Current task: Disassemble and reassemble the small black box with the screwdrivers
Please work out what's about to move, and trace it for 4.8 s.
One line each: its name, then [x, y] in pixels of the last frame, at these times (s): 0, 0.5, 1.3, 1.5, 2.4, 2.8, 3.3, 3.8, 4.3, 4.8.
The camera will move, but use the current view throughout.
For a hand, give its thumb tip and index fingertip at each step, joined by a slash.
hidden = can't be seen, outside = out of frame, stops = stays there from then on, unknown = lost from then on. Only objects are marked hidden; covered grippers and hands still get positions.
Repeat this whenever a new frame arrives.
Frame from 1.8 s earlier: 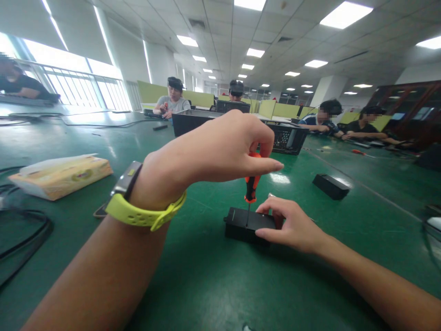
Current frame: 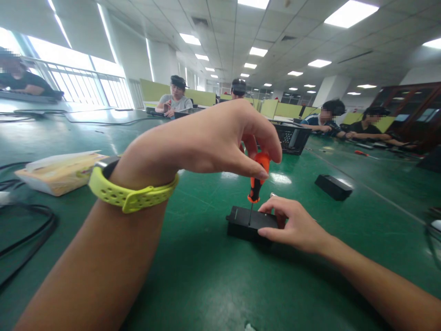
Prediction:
orange and black screwdriver: [256, 184] [250, 182] [254, 183] [244, 180] [247, 177] stops
left hand: [268, 174]/[275, 168] [275, 171]/[261, 161] [271, 174]/[273, 159] [275, 161]/[261, 160] [265, 154]/[259, 151] [263, 155]/[257, 153] [262, 157]/[257, 155] [261, 156]/[256, 154] [261, 156]/[255, 153] [262, 161]/[262, 153]

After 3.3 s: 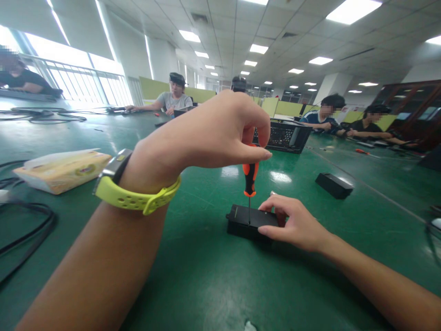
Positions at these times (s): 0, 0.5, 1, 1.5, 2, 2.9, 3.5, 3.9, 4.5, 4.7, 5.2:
orange and black screwdriver: [250, 177] [249, 176] [249, 176] [251, 176] [255, 178] [252, 188] [252, 173] [250, 174] [251, 176] [248, 177] [255, 178]
left hand: [266, 156]/[260, 154] [265, 156]/[259, 153] [264, 155]/[258, 152] [265, 161]/[265, 152] [265, 162]/[270, 159] [270, 173]/[266, 166] [267, 154]/[262, 153] [266, 156]/[261, 155] [264, 159]/[261, 156] [267, 158]/[260, 155] [268, 163]/[269, 157]

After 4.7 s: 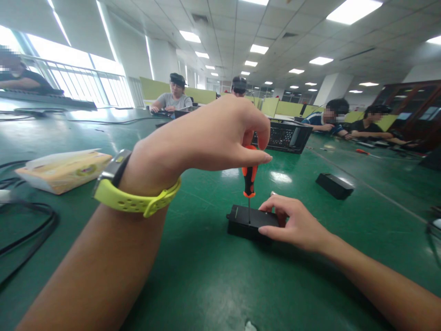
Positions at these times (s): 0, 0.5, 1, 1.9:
orange and black screwdriver: [249, 177] [257, 178] [243, 184] [254, 185]
left hand: [269, 159]/[261, 156] [269, 163]/[270, 157] [278, 171]/[269, 154] [267, 177]/[249, 164]

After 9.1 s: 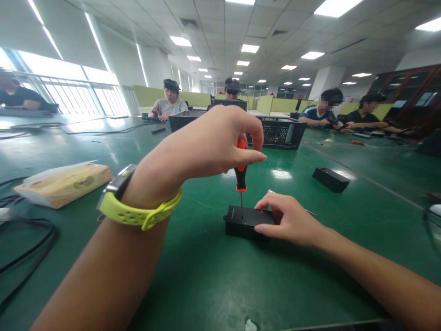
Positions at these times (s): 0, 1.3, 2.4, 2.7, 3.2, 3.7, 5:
orange and black screwdriver: [241, 173] [246, 185] [243, 181] stops
left hand: [263, 159]/[255, 156] [272, 178]/[257, 174] [263, 161]/[249, 154] [264, 165]/[252, 160] stops

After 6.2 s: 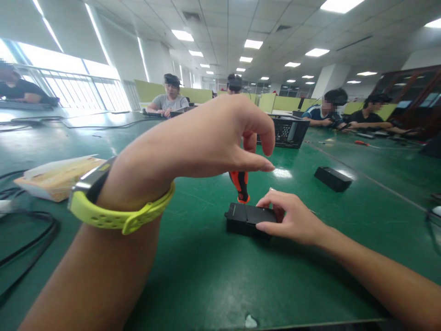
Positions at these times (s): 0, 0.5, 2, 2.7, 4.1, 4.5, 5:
orange and black screwdriver: [241, 186] [246, 182] [250, 184] [253, 187] [235, 143] [214, 182] hidden
left hand: [274, 170]/[264, 160] [272, 169]/[275, 154] [277, 168]/[264, 164] [277, 181]/[270, 164] [257, 114]/[256, 116] [246, 188]/[240, 177] [247, 226]/[244, 209]
right hand: [259, 226]/[258, 213] [258, 226]/[258, 213] [259, 225]/[259, 213] [259, 225]/[258, 212] [259, 226]/[258, 214] [280, 194]/[283, 193] [284, 197]/[286, 200]

